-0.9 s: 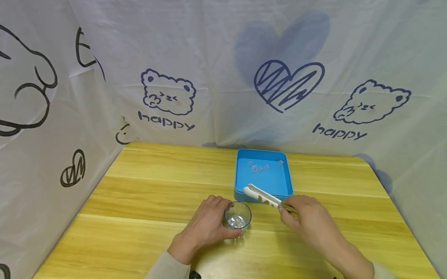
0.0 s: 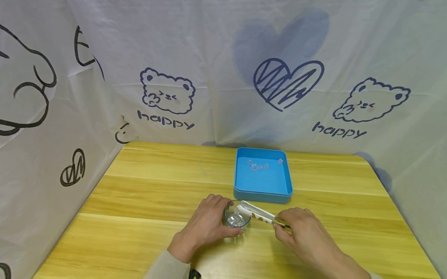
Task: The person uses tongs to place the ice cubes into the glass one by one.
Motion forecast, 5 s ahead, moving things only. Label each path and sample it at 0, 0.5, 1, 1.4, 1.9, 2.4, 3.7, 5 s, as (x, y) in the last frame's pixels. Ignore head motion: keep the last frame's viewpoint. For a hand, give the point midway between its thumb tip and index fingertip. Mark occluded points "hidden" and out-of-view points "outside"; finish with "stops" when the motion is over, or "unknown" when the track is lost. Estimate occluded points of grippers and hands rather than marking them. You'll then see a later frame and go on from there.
white-tipped tongs: (265, 215) (265, 215) (265, 214) (267, 202) (274, 186) (281, 171) (278, 169) (277, 171)
clear ice cube: (240, 207) (238, 219) hidden hidden hidden hidden hidden hidden
right hand: (270, 219) (270, 219) (270, 219) (275, 209) (281, 194) (288, 180) (283, 176) (282, 178)

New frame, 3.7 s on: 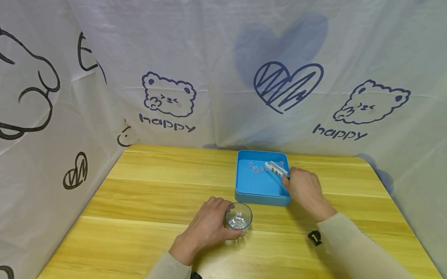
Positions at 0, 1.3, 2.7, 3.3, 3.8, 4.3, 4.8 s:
white-tipped tongs: (279, 170) (278, 173) (281, 175) (280, 177) (281, 178) (280, 185) (272, 198)
clear ice cube: (267, 167) (267, 168) (267, 167) (265, 167) (265, 170) (262, 175) (250, 186)
right hand: (284, 178) (283, 180) (287, 184) (287, 185) (290, 189) (287, 194) (280, 207)

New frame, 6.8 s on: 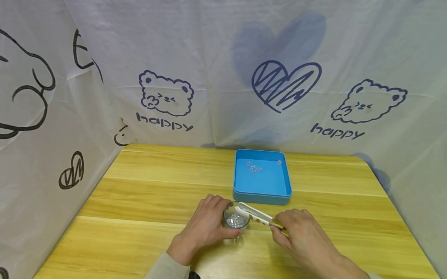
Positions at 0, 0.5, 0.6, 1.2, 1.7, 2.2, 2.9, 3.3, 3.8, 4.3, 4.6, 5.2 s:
white-tipped tongs: (261, 217) (266, 203) (267, 199) (275, 175) (277, 169) (274, 171) stops
right hand: (269, 222) (273, 210) (275, 207) (282, 183) (282, 177) (280, 179) stops

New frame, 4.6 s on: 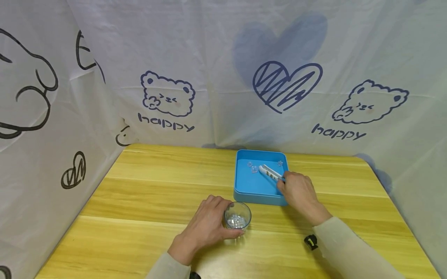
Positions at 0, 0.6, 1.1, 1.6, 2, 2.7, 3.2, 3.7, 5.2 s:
white-tipped tongs: (273, 174) (274, 173) (276, 174) (277, 176) (277, 176) (277, 179) (276, 180) (272, 190) (260, 216)
clear ice cube: (261, 168) (263, 167) (264, 168) (265, 168) (264, 168) (261, 169) (260, 170) (252, 178) (235, 206)
right hand: (279, 181) (280, 181) (281, 182) (283, 183) (283, 184) (284, 187) (283, 189) (278, 199) (266, 219)

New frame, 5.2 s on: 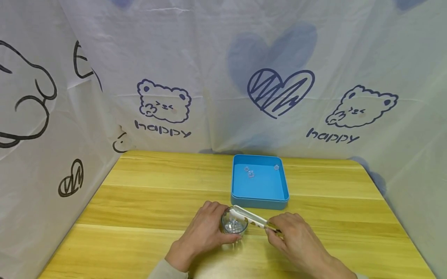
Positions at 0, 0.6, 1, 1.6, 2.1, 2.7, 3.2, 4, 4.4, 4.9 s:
white-tipped tongs: (256, 220) (258, 215) (263, 199) (268, 177) (270, 172) (264, 175) (263, 177) (263, 177) (265, 177) (268, 179)
clear ice cube: (233, 210) (235, 224) hidden hidden hidden hidden hidden hidden hidden hidden
right hand: (263, 223) (265, 220) (270, 205) (274, 185) (276, 179) (270, 181) (270, 183) (269, 183) (272, 184) (275, 187)

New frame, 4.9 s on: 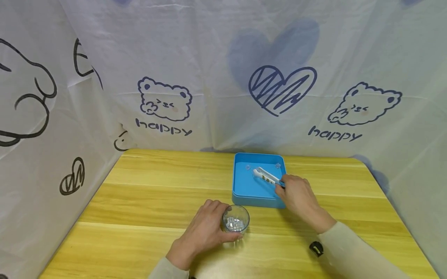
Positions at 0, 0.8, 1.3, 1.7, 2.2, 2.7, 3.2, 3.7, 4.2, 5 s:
white-tipped tongs: (270, 177) (271, 179) (269, 189) (264, 205) (263, 215) (263, 219) (264, 219) (264, 216) (266, 206) (268, 177)
clear ice cube: (256, 170) (255, 171) (249, 180) (242, 193) (238, 205) (238, 211) (237, 223) hidden hidden hidden
right hand: (276, 185) (278, 189) (276, 198) (273, 212) (271, 221) (270, 224) (270, 224) (271, 221) (274, 213) (273, 185)

